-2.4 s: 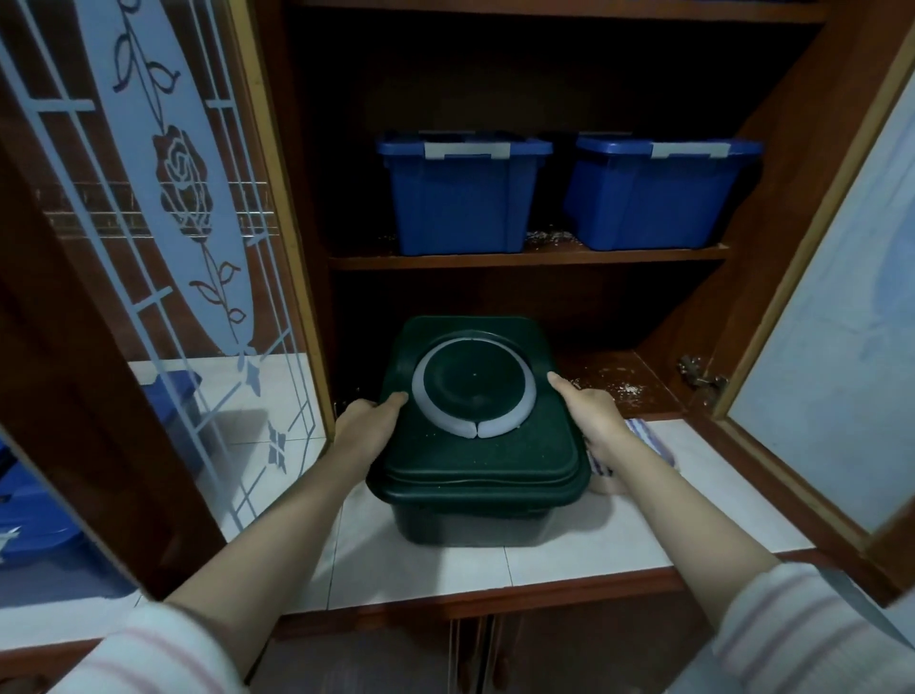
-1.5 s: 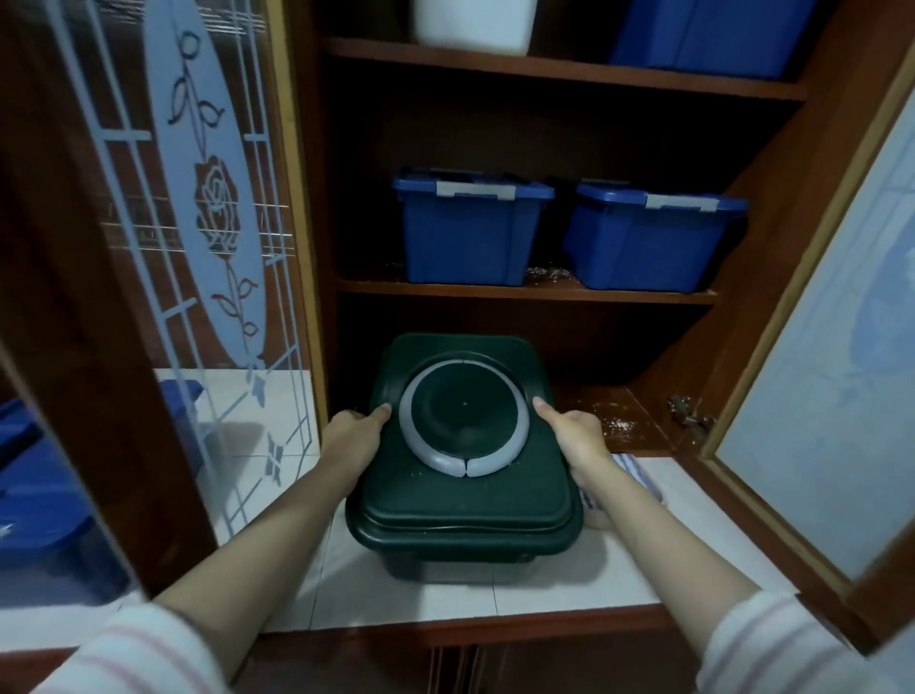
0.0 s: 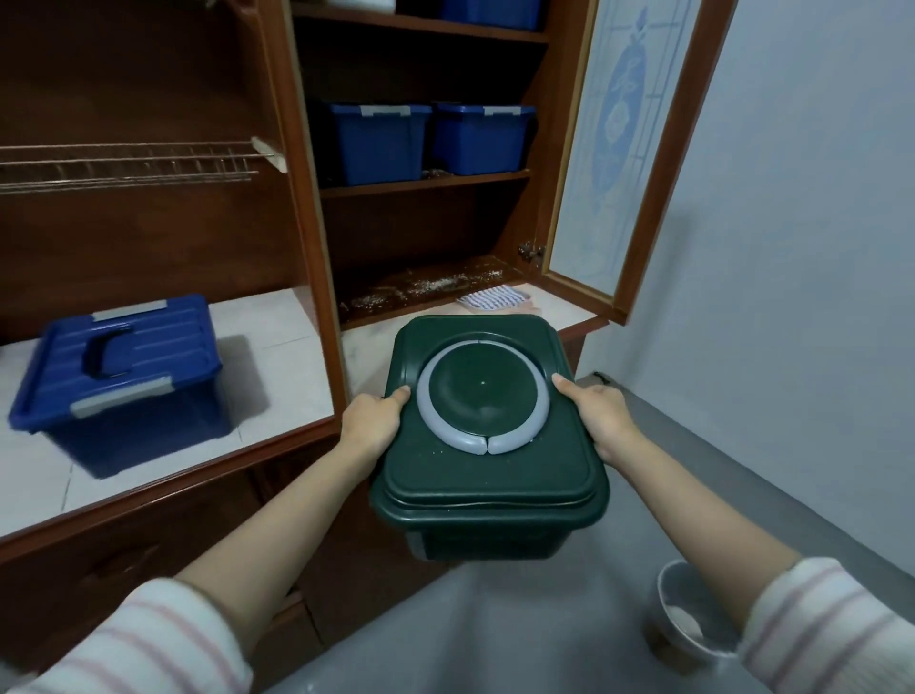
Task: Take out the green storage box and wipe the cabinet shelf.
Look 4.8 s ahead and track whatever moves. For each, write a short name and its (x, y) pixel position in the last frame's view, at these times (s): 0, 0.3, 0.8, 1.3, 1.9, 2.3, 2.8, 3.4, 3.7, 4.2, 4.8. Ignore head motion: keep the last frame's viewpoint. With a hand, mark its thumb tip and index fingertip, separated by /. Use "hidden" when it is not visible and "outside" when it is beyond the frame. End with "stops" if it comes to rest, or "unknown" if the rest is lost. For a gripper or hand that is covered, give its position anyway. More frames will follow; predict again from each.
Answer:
green storage box: (486, 434) (435, 499) (284, 513) (102, 371) (85, 285) (86, 294) stops
left hand: (407, 382)/(405, 416) (344, 437)/(341, 480) (150, 464)/(153, 508) outside outside outside outside outside outside/(4, 252) (227, 347)/(250, 356) (431, 340)/(446, 355)
right hand: (549, 375)/(571, 401) (505, 425)/(532, 457) (361, 413)/(378, 442) (209, 265)/(245, 283) (146, 203)/(179, 218) (151, 214)/(186, 230) (156, 217)/(180, 222) (200, 196)/(183, 210) (223, 232)/(207, 249) (359, 321)/(351, 344) (563, 337)/(564, 358)

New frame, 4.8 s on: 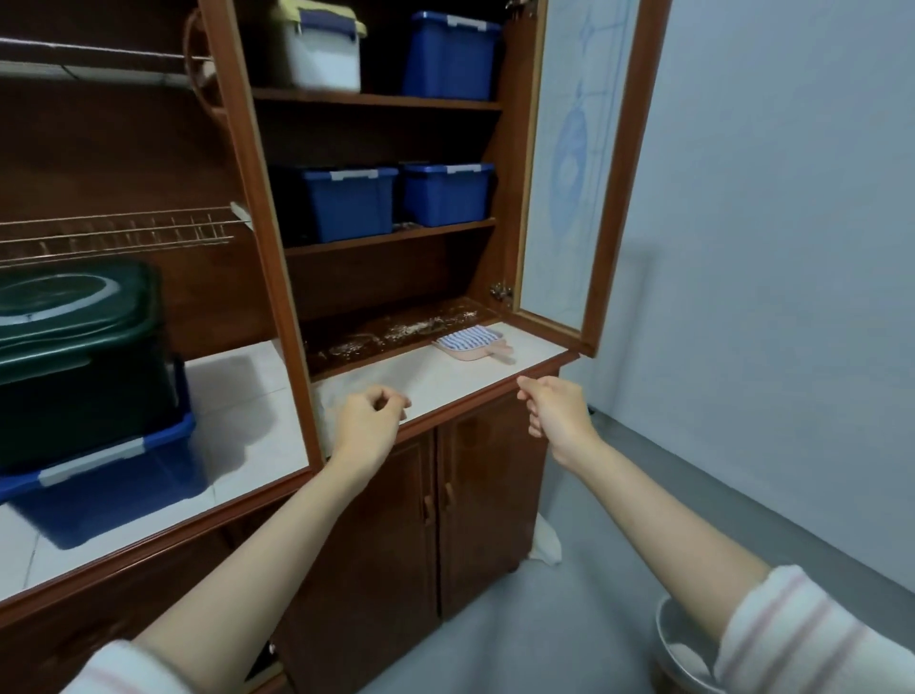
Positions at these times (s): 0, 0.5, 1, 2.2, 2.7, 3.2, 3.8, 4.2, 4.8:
pink dustpan: (478, 351) (478, 351) (478, 351) (478, 351) (476, 352) (444, 367) (437, 369) stops
blue and white checked cloth: (469, 338) (469, 338) (469, 338) (469, 338) (468, 340) (435, 354) (429, 356) (420, 357) (419, 357)
left hand: (394, 387)/(409, 400) (450, 341)/(462, 352) (463, 320)/(469, 330) (442, 346)/(448, 352) (445, 350)/(447, 352) (404, 361)/(397, 372) (396, 358)/(392, 372) (398, 358)/(400, 373) (393, 361)/(391, 362)
right hand: (520, 377)/(520, 396) (535, 345)/(541, 350) (535, 320)/(538, 322) (498, 322)/(498, 328) (489, 330)/(490, 329) (460, 344)/(463, 339) (454, 342)/(452, 341) (432, 368)/(416, 354) (432, 363)/(419, 353)

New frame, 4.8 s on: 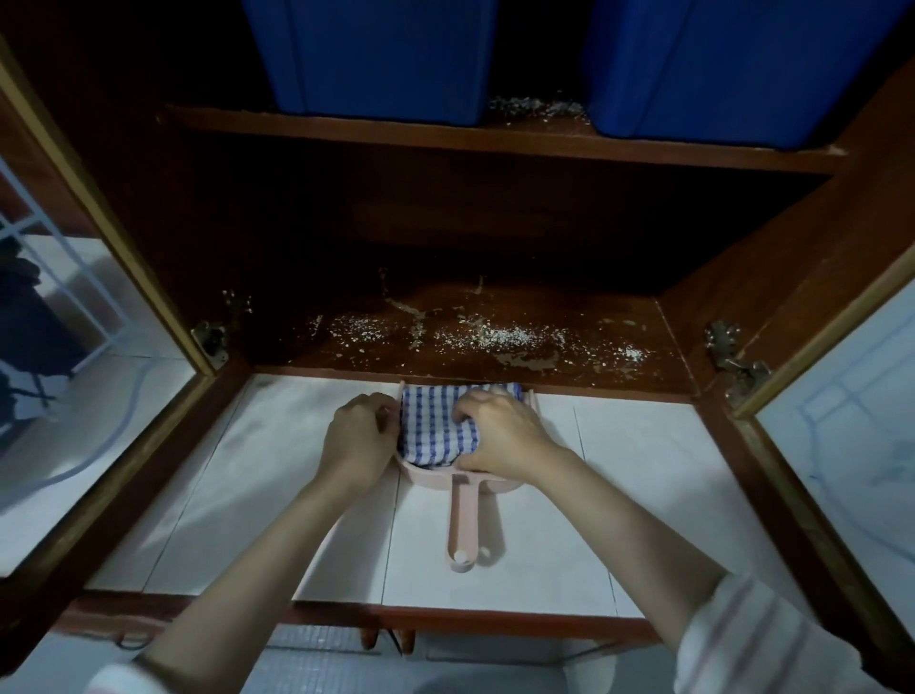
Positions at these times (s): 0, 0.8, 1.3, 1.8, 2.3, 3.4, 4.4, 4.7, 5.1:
pink dustpan: (463, 465) (474, 458) (454, 447) (465, 466) (468, 466) (469, 468) (476, 451) stops
blue and white checked cloth: (445, 422) (633, 335) (668, 337) (641, 326) (574, 335) (547, 332) (608, 316) (547, 314) (504, 307)
left hand: (389, 408)/(393, 402) (533, 388)/(520, 347) (545, 420)/(523, 373) (528, 415)/(502, 368) (528, 415)/(502, 368) (528, 422)/(504, 365) (446, 384)/(432, 335) (358, 382)/(337, 340) (363, 394)/(332, 350)
right hand: (457, 450)/(452, 412) (670, 317)/(629, 311) (681, 328)/(681, 325) (644, 345)/(656, 333) (570, 333)/(564, 339) (532, 325)/(538, 326) (606, 305)/(604, 314) (537, 308)/(541, 318) (509, 290)/(499, 312)

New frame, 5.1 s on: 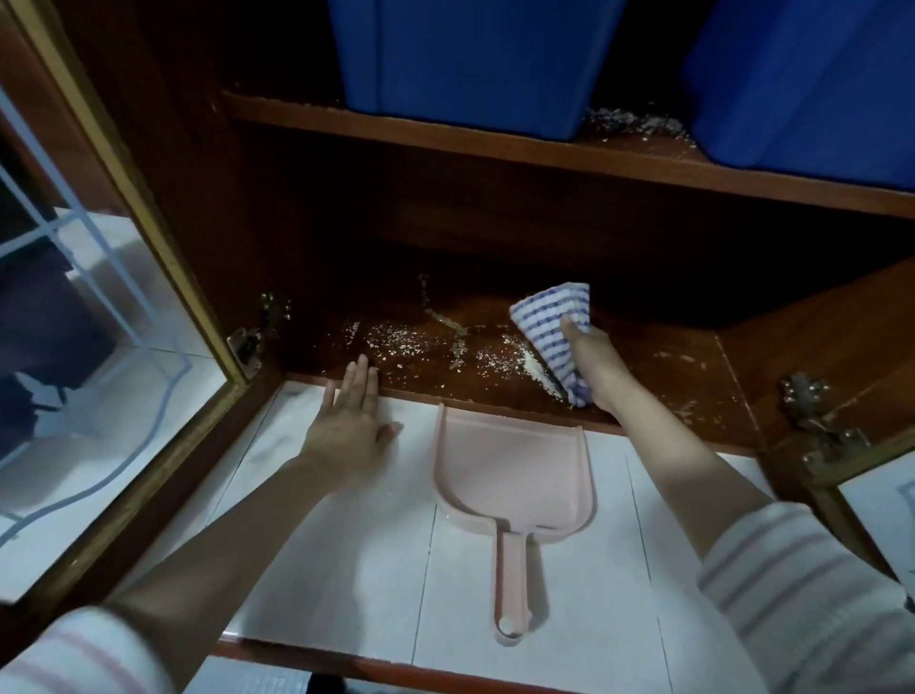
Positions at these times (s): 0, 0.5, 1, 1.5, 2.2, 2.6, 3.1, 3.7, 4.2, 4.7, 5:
blue and white checked cloth: (556, 332) (558, 328) (513, 269) (418, 314) (345, 300) (327, 339) (400, 356) (481, 369) (515, 364) (549, 320) (530, 330)
left hand: (398, 414)/(368, 362) (405, 412)/(371, 360) (358, 403)/(327, 358) (345, 414)/(317, 384) (323, 414)/(300, 359) (323, 412)/(298, 357) (374, 421)/(357, 360) (425, 436)/(411, 375) (419, 411)/(428, 363) (458, 405)/(454, 377) (455, 402)/(454, 374)
right hand: (563, 315)/(550, 337) (554, 326)/(550, 335) (522, 270)/(508, 269) (437, 322)/(414, 321) (370, 295)/(364, 306) (341, 329)/(323, 338) (427, 344)/(392, 353) (509, 364)/(471, 386) (548, 344)/(507, 344) (571, 330)/(558, 333) (539, 341)/(551, 329)

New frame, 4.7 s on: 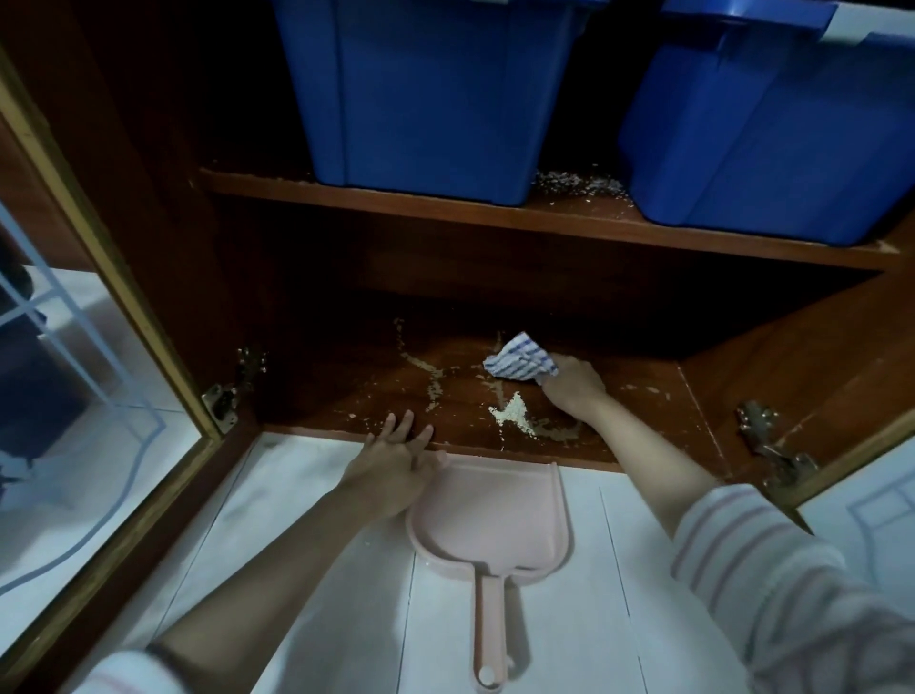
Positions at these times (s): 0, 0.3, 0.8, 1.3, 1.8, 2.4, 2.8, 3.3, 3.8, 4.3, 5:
blue and white checked cloth: (520, 359) (503, 369) (505, 380) (518, 360) (537, 361) (541, 372) (510, 379) (505, 393) (464, 485) (535, 392) (529, 391)
left hand: (434, 448)/(430, 420) (431, 445)/(431, 416) (450, 497)/(428, 413) (430, 449)/(426, 435) (473, 560)/(494, 614) (499, 570)/(515, 593) (498, 569)/(515, 595) (500, 569)/(516, 599) (500, 569)/(516, 597) stops
right hand: (541, 368)/(530, 371) (511, 380)/(523, 368) (512, 390)/(526, 378) (541, 370)/(534, 360) (562, 378)/(554, 360) (540, 381)/(542, 383) (514, 384)/(512, 394) (513, 399)/(512, 401) (476, 481)/(481, 511) (543, 362)/(531, 379) (533, 401)/(532, 393)

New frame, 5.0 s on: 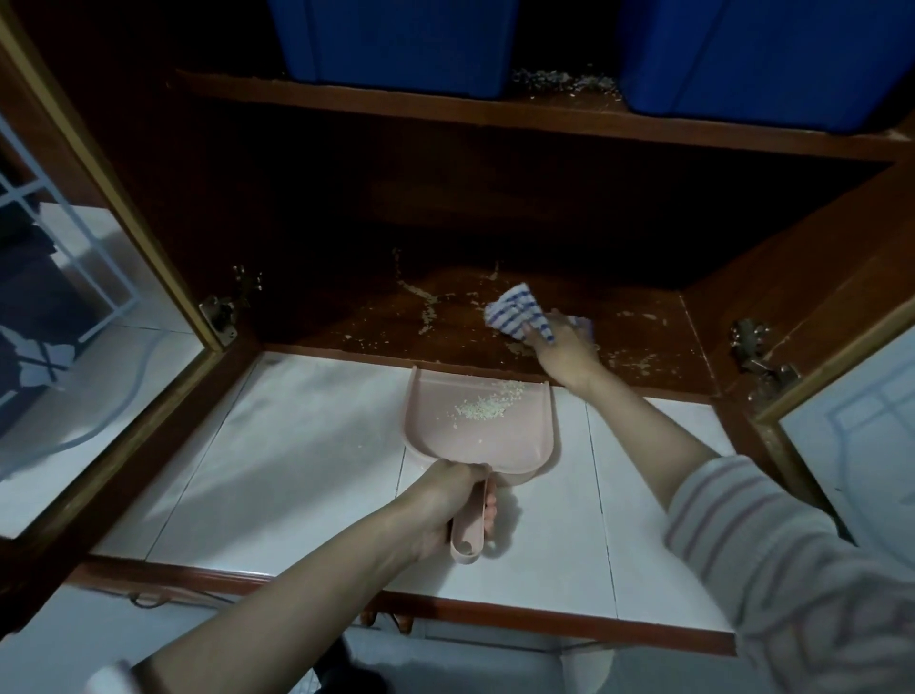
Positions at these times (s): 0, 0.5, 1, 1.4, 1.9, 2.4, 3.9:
pink dustpan: (478, 432) (480, 434) (480, 434) (480, 430) (471, 417) (465, 398) (477, 393)
blue and white checked cloth: (520, 315) (522, 285) (487, 317) (461, 340) (516, 307) (502, 318) (532, 281)
left hand: (483, 470)/(495, 485) (485, 470)/(499, 486) (485, 469)/(499, 488) (484, 468)/(496, 488) (486, 456)/(480, 490) (482, 444)/(474, 479) (492, 433)/(486, 462)
right hand: (524, 323)/(524, 318) (539, 265)/(518, 280) (499, 296)/(485, 316) (470, 331)/(479, 356) (532, 305)/(524, 311) (512, 327)/(524, 344) (546, 290)/(534, 283)

